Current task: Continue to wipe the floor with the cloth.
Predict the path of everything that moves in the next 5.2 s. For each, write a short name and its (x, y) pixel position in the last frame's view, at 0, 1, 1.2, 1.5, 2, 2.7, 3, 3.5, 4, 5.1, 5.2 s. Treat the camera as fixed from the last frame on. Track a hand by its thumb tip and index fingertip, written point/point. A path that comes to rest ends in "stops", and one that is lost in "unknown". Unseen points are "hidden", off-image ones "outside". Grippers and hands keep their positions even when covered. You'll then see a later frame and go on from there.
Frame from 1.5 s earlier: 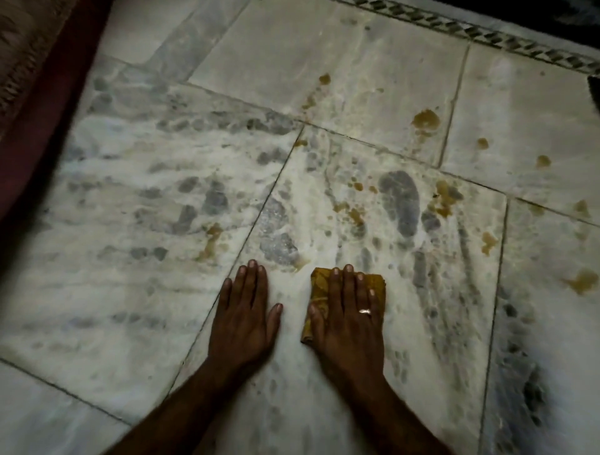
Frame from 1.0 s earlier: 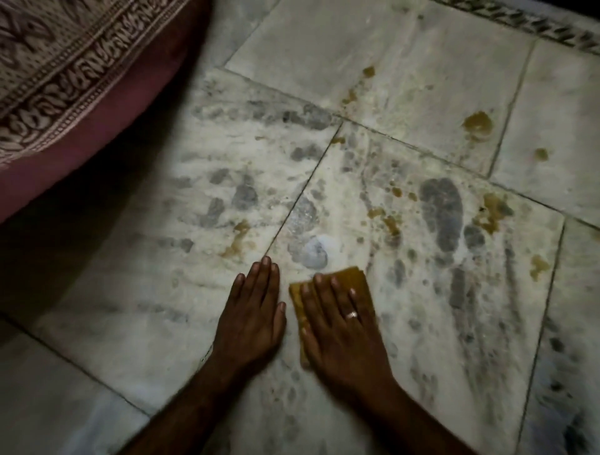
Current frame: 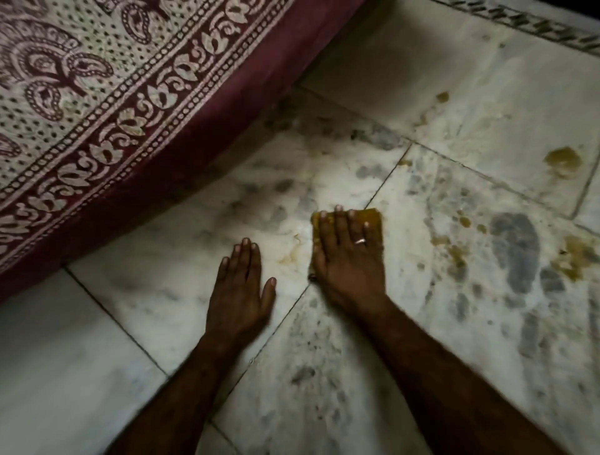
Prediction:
mustard-yellow patterned cloth: (347, 242) (379, 253) (330, 195) (303, 288) (298, 223) (347, 215) (335, 272) (413, 187) (412, 187) (412, 174) (397, 154)
left hand: (270, 280)/(252, 246) (257, 283)/(247, 247) (258, 283)/(247, 245) (252, 281)/(243, 247) (259, 277)/(247, 249) (268, 275)/(248, 250) (277, 271)/(256, 241) (270, 261)/(259, 252) (314, 232)/(295, 210) (341, 176)/(334, 151) (344, 177)/(335, 154)
right hand: (323, 245)/(330, 215) (359, 257)/(360, 225) (306, 196)/(314, 171) (290, 312)/(275, 280) (277, 233)/(275, 205) (327, 216)/(331, 186) (324, 276)/(321, 257) (394, 188)/(415, 165) (390, 189)/(409, 164) (394, 176)/(401, 153) (378, 156)/(383, 133)

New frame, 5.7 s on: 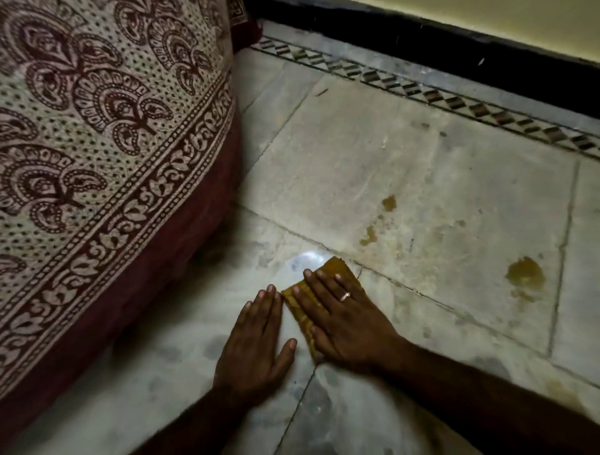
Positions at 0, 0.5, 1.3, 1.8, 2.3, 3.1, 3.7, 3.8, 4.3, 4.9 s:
mustard-yellow patterned cloth: (326, 304) (325, 282) (417, 363) (443, 333) outside outside outside outside outside outside
left hand: (290, 336)/(277, 296) (290, 326)/(274, 293) (362, 382)/(352, 338) (370, 392)/(363, 343) (369, 433)/(366, 378) outside/(457, 433) outside outside outside outside
right hand: (313, 319)/(303, 282) (304, 295)/(298, 264) (395, 372)/(390, 331) (416, 336)/(416, 296) outside outside outside outside outside outside

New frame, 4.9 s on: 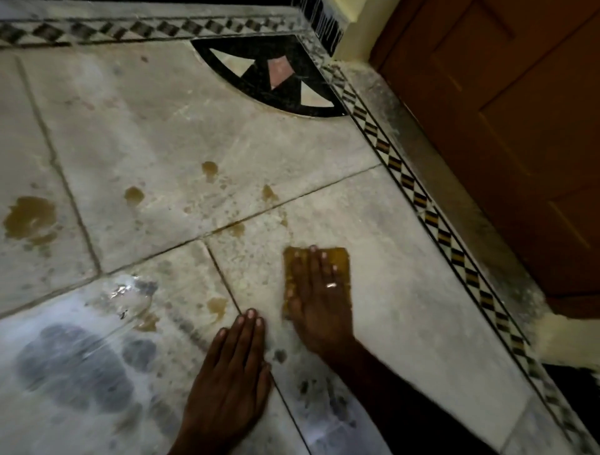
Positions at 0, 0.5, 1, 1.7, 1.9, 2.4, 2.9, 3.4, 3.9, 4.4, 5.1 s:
mustard-yellow patterned cloth: (318, 282) (343, 252) (355, 256) (306, 252) (269, 238) (253, 253) (240, 299) (175, 362) (97, 312) (45, 313) outside
left hand: (261, 363)/(253, 321) (261, 364)/(250, 321) (256, 359)/(245, 317) (241, 343)/(228, 308) (222, 322)/(206, 286) (186, 357)/(165, 313) (124, 357)/(96, 319) (77, 365)/(50, 325) (31, 382)/outside outside outside
right hand: (297, 287)/(303, 253) (323, 251)/(333, 225) (336, 261)/(342, 231) (288, 260)/(288, 227) (248, 245)/(247, 212) (233, 262)/(232, 226) (224, 313)/(215, 275) (150, 423)/(115, 396) (74, 348)/(46, 312) (12, 341)/outside outside

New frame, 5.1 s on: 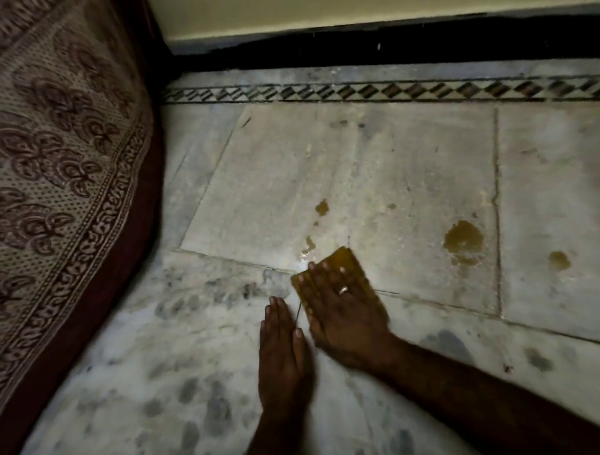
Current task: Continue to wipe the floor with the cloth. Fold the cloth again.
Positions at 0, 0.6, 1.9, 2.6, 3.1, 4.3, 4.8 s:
mustard-yellow patterned cloth: (337, 295) (408, 385) outside outside outside outside outside
left hand: (295, 328)/(282, 301) (367, 364)/(360, 345) outside outside outside/(577, 317) (530, 316)/(511, 256) (579, 435)/outside
right hand: (316, 306)/(308, 274) (420, 421)/(402, 390) outside outside outside outside outside

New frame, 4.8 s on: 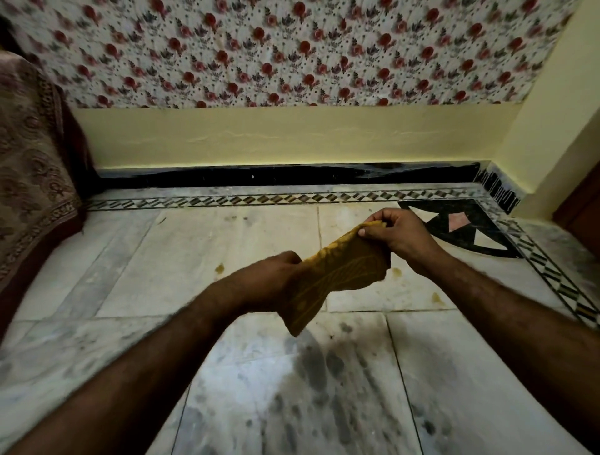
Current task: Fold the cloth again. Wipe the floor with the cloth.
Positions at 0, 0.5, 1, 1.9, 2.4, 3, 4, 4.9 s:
mustard-yellow patterned cloth: (334, 269) (310, 280) (281, 265) (230, 275) (237, 303) (241, 279) (253, 308) (232, 275)
left hand: (296, 296)/(316, 269) (297, 278)/(308, 262) (274, 263)/(291, 228) (222, 253)/(219, 244) (209, 273)/(206, 269) (203, 302)/(202, 283) (199, 296)/(194, 282) (199, 299)/(194, 284)
right hand: (361, 231)/(365, 229) (308, 279)/(309, 262) (298, 256)/(302, 228) (241, 259)/(246, 264) (248, 292)/(257, 280) (228, 274)/(236, 257) (243, 312)/(239, 292) (215, 276)/(217, 258)

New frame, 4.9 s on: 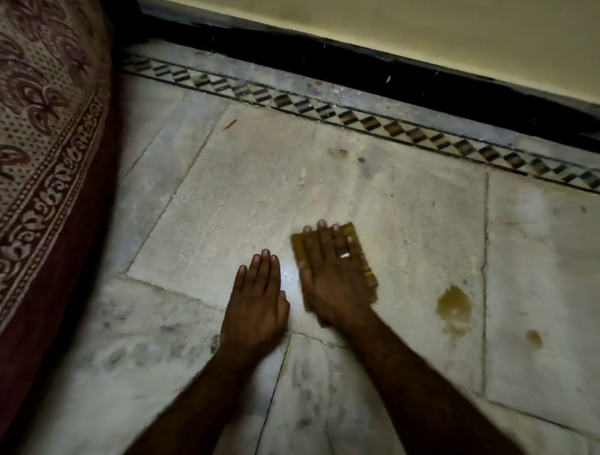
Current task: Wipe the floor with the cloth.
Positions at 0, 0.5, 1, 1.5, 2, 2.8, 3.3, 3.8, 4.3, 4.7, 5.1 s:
mustard-yellow patterned cloth: (333, 269) (425, 313) (407, 397) (371, 344) (506, 339) (468, 285) (559, 378) outside outside outside outside
left hand: (278, 294)/(271, 261) (281, 293)/(271, 259) (280, 293)/(270, 259) (285, 293)/(273, 262) (403, 309)/(395, 273) (395, 310)/(394, 273) (410, 311)/(397, 271) (408, 310)/(395, 270) (503, 338)/(479, 296) (537, 350)/(523, 306) (539, 349)/(527, 307)
right hand: (306, 263)/(313, 229) (405, 297)/(408, 268) (382, 394)/(378, 351) (345, 341)/(352, 302) (484, 314)/(502, 285) (450, 267)/(464, 239) (540, 350)/(554, 325) (573, 454)/(585, 419) outside (555, 445)/(567, 399) outside

